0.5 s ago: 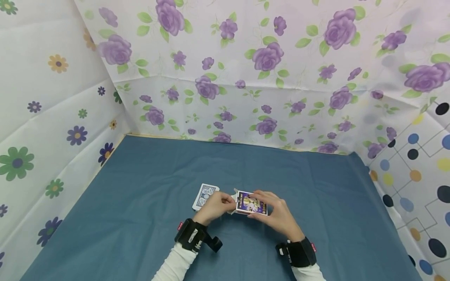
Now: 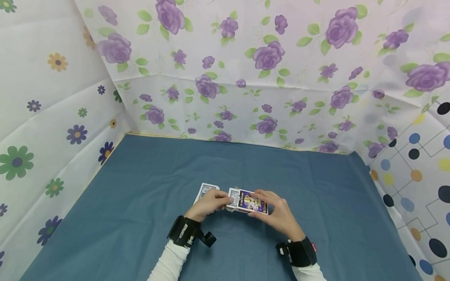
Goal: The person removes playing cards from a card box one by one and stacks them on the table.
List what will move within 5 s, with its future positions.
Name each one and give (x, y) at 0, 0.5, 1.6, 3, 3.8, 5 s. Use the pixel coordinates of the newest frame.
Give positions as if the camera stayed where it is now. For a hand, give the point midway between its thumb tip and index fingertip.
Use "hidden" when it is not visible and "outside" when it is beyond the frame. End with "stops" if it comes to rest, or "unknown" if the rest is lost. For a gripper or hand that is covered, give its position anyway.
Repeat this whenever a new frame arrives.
blue-backed playing card: (234, 197) (230, 195) (215, 197) (203, 196) stops
left hand: (229, 201) (225, 194) (206, 184) (200, 182) (203, 181) (231, 202)

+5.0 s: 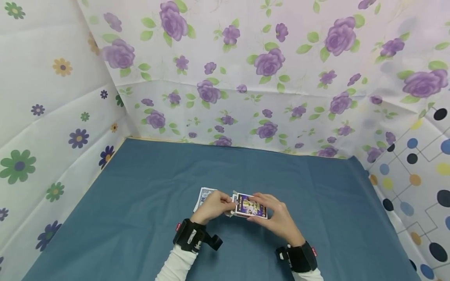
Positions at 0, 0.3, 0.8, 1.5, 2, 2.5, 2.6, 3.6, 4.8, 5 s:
blue-backed playing card: hidden (228, 202) (220, 201) (200, 194) (197, 200) (194, 200) (194, 201) (197, 197) stops
left hand: (233, 206) (231, 204) (224, 198) (203, 189) (199, 187) (197, 185) (198, 185) (201, 185) (232, 204) (232, 203)

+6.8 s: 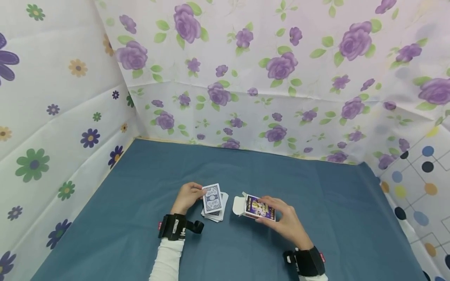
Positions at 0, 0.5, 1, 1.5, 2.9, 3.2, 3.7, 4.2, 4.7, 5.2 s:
blue-backed playing card: (212, 198) (214, 202) (213, 208) (213, 208) (213, 208) (213, 208) hidden hidden hidden hidden
blue-backed playing card: hidden hidden hidden hidden (237, 200) (229, 197) (212, 199) (213, 202) (215, 207) (215, 207)
left hand: (203, 187) (207, 191) (207, 191) (237, 202) (226, 200) (218, 192) (204, 188) (206, 189) (207, 191) (227, 193)

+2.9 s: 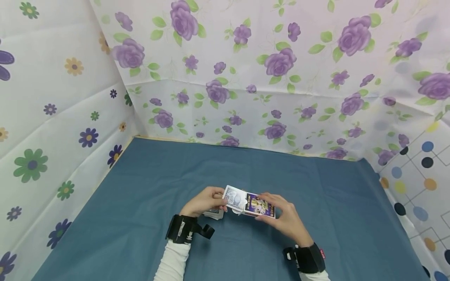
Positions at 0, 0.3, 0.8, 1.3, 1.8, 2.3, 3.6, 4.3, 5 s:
blue-backed playing card: (236, 198) (228, 195) (210, 197) (211, 200) (214, 206) (214, 206) (214, 206) hidden hidden
blue-backed playing card: hidden hidden hidden hidden hidden hidden (233, 196) (214, 197) (211, 198)
left hand: (226, 198) (218, 190) (203, 186) (206, 188) (206, 189) (226, 191) (221, 193) (207, 184) (204, 186)

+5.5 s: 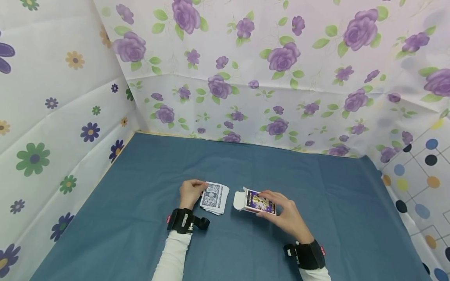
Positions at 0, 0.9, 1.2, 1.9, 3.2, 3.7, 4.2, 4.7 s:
blue-backed playing card: hidden hidden hidden (239, 197) (212, 190) (211, 194) stops
left hand: (205, 183) (227, 186) (241, 199) (235, 201) (203, 179) (205, 182) (206, 183) (213, 179)

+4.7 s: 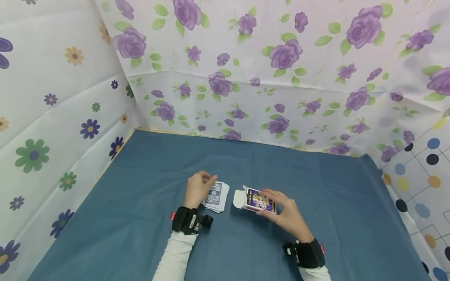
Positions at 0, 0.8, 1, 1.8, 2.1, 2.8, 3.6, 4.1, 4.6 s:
blue-backed playing card: hidden hidden (243, 196) (225, 180) (216, 176) (212, 181) (211, 192) stops
left hand: (213, 177) (240, 203) (240, 202) (215, 176) (206, 172) (200, 174) (204, 181) (206, 183) (238, 197)

